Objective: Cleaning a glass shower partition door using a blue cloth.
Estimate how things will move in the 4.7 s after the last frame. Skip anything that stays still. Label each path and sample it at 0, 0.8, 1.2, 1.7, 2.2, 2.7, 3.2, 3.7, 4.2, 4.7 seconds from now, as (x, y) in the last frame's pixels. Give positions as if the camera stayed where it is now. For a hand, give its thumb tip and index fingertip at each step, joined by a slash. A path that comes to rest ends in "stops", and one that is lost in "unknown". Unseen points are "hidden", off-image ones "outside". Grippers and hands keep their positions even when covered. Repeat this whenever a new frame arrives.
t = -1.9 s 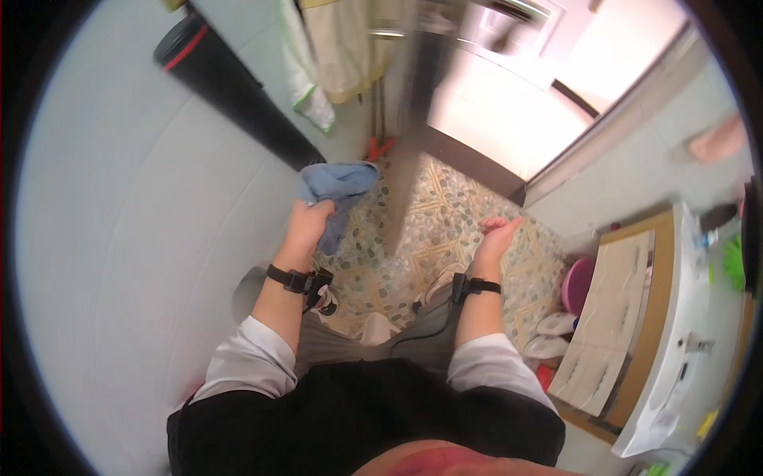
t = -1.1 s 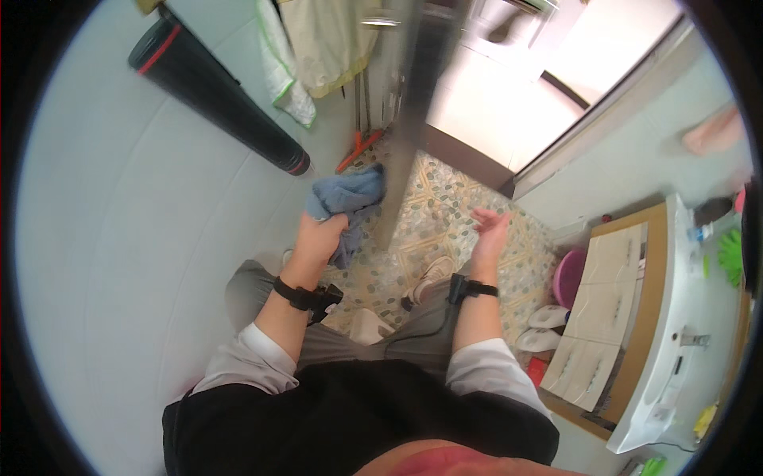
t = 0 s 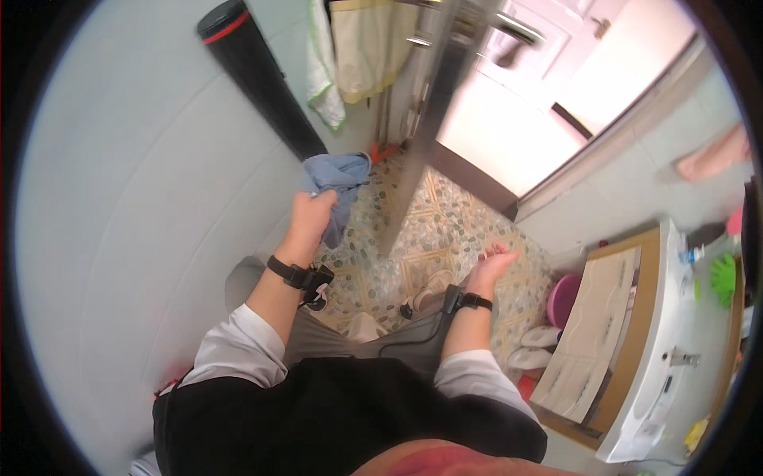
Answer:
blue cloth: (337, 181) (349, 189) (295, 203) (306, 211) (346, 178) (327, 184) (433, 123) (416, 218) (433, 92) (405, 181)
metal-framed frosted glass door: (436, 95) (398, 123) (510, 105) (520, 80) (402, 107) (397, 85) (475, 113) (468, 130) (474, 50) (445, 55)
left hand: (334, 197)/(339, 184) (356, 191)/(356, 183) (292, 217)/(293, 209) (306, 215)/(305, 205) (348, 181)/(350, 179) (327, 173)/(327, 167) (445, 142)/(446, 127) (423, 226)/(427, 212) (436, 151)/(452, 99) (400, 212)/(421, 187)
right hand: (519, 248)/(498, 241) (508, 228)/(483, 226) (501, 216)/(489, 206) (517, 226)/(493, 223) (539, 243)/(518, 242) (521, 227)/(501, 229) (443, 214)/(434, 194) (458, 213)/(444, 199) (393, 245)/(387, 244) (427, 254)/(411, 252)

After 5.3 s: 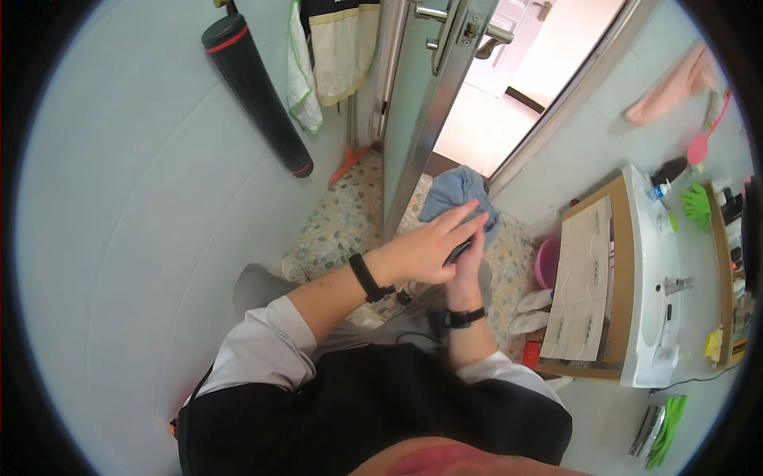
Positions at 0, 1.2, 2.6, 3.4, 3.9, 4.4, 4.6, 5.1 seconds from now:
blue cloth: (459, 194) (412, 193) (382, 114) (383, 191) (409, 114) (383, 73) (374, 111) (357, 210)
metal-framed frosted glass door: (429, 101) (438, 107) (373, 93) (419, 89) (404, 74) (372, 83) (359, 90) (376, 90)
left hand: (456, 254)/(484, 210) (442, 103)/(423, 102) (373, 102)/(351, 89) (413, 106)/(392, 89) (409, 107)/(388, 93) (359, 100)/(339, 88) (354, 97)/(333, 87) (356, 100)/(332, 84)
right hand: (470, 223)/(456, 206) (405, 194)/(409, 188) (371, 119)/(376, 108) (386, 186)/(388, 189) (407, 120)/(401, 111) (384, 85)/(388, 64) (377, 109)/(380, 102) (359, 211)/(361, 206)

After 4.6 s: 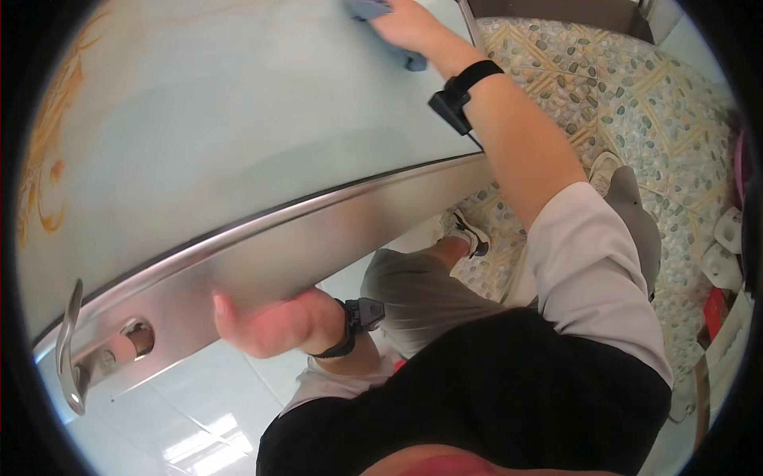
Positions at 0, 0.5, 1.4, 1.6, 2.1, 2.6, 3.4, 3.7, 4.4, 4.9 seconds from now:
blue cloth: (376, 18) (477, 135) (302, 160) (394, 142) (487, 134) (482, 133) (461, 101) (523, 107) (314, 163) (366, 68)
metal-framed frosted glass door: (244, 137) (222, 178) (209, 218) (228, 231) (251, 181) (240, 204) (231, 242) (241, 208) (195, 235) (218, 195)
left hand: (209, 298)/(201, 250) (217, 278)/(194, 263) (229, 228)/(223, 225) (222, 238)/(215, 233) (222, 281)/(222, 261) (221, 286)/(223, 269) (254, 255)/(225, 236) (274, 270)/(214, 248) (235, 267)/(204, 257) (219, 268)/(204, 254)
right hand: (371, 17)/outside (478, 140)/(482, 121) (289, 183)/(303, 143) (374, 142)/(378, 124) (481, 124)/(492, 119) (477, 124)/(483, 121) (453, 104)/(447, 83) (514, 104)/(520, 96) (363, 205)/(318, 157) (378, 84)/(365, 56)

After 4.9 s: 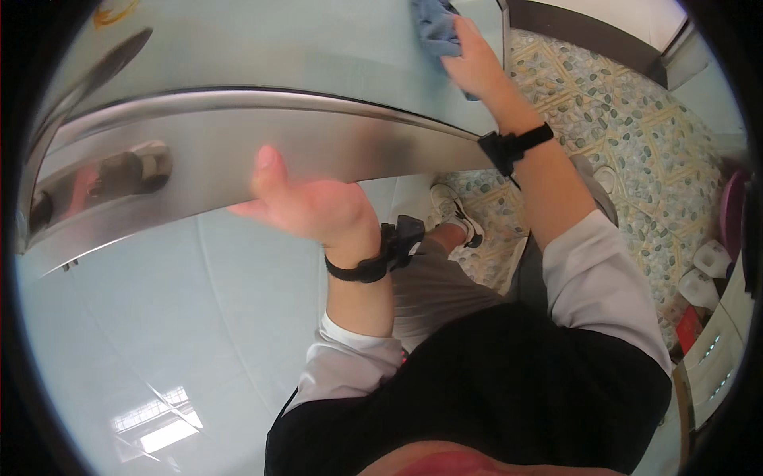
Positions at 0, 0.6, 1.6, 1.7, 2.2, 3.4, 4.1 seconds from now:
blue cloth: (438, 29) (466, 96) (596, 78) (593, 77) (556, 81) (628, 116) (671, 133)
metal-framed frosted glass door: (292, 65) (310, 51) hidden hidden outside (561, 56) hidden
left hand: (262, 147)/(230, 142) (267, 130)/(243, 123) (652, 48)/(549, 7) (660, 49)/(561, 5) (600, 65)/(461, 13) (551, 233)/(489, 86) (506, 182)/(474, 115)
right hand: (444, 46)/(440, 18) (464, 90)/(474, 80) (591, 93)/(575, 74) (588, 90)/(575, 77) (555, 85)/(549, 78) (642, 128)/(624, 98) (689, 121)/(661, 90)

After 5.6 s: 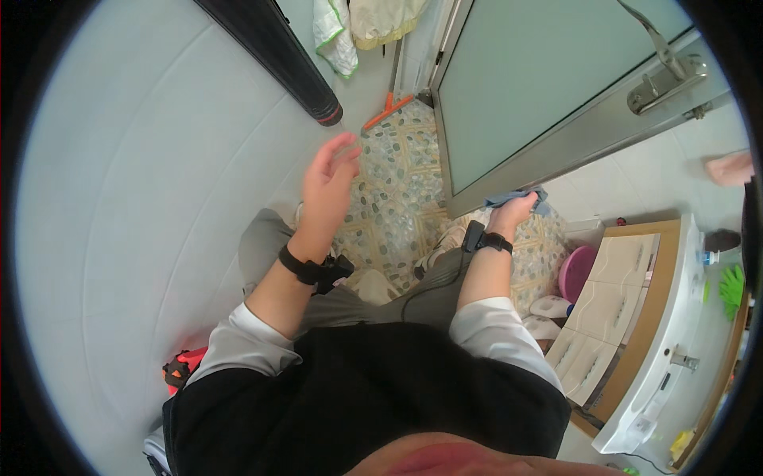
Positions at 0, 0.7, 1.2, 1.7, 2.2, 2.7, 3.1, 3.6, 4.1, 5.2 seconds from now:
blue cloth: (520, 199) (498, 197) (474, 174) (507, 197) (482, 192) (485, 184) (497, 190) (486, 187) (502, 188) (494, 198)
metal-framed frosted glass door: (548, 89) (392, 70) (438, 85) (539, 94) (410, 75) (397, 53) (514, 111) (489, 114) (374, 44) (523, 73)
left hand: (352, 157)/(351, 132) (356, 111)/(349, 95) (403, 150)/(405, 132) (335, 161)/(340, 155) (384, 146)/(378, 115) (366, 133)/(363, 118) (360, 168)/(367, 164) (383, 167)/(387, 161) (346, 119)/(338, 114) (342, 184)/(343, 187)
right hand: (532, 185)/(525, 176) (510, 189)/(503, 190) (485, 169)/(481, 166) (523, 185)/(511, 179) (494, 184)/(489, 178) (495, 179)/(488, 172) (516, 178)/(504, 174) (497, 178)/(489, 172) (514, 181)/(506, 170) (518, 165)/(507, 156)

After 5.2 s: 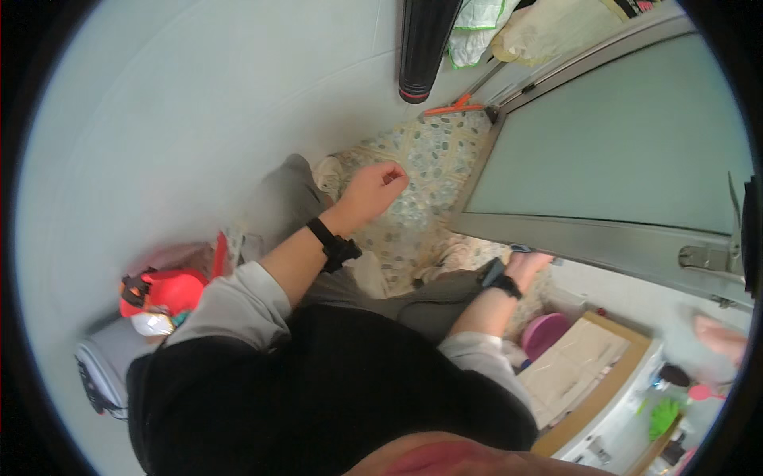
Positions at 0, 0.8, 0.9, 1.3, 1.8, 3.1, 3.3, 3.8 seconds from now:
blue cloth: (525, 250) (529, 227) (531, 227) (507, 226) (510, 238) (537, 247) (549, 258) (510, 222)
metal-framed frosted glass door: (608, 161) (489, 82) (500, 78) (571, 161) (610, 152) (600, 176) (616, 166) (510, 102)
left hand: (408, 177)/(405, 179) (450, 120)/(430, 103) (456, 131)/(438, 113) (474, 213)/(478, 184) (447, 196)/(446, 166) (416, 173)/(411, 140) (395, 164)/(390, 136) (453, 162)/(454, 121)
right hand: (561, 233)/(554, 219) (543, 227)/(537, 213) (543, 227)/(537, 214) (528, 215)/(524, 206) (540, 221)/(534, 207) (559, 230)/(550, 218) (570, 241)/(563, 226) (514, 224)/(511, 217)

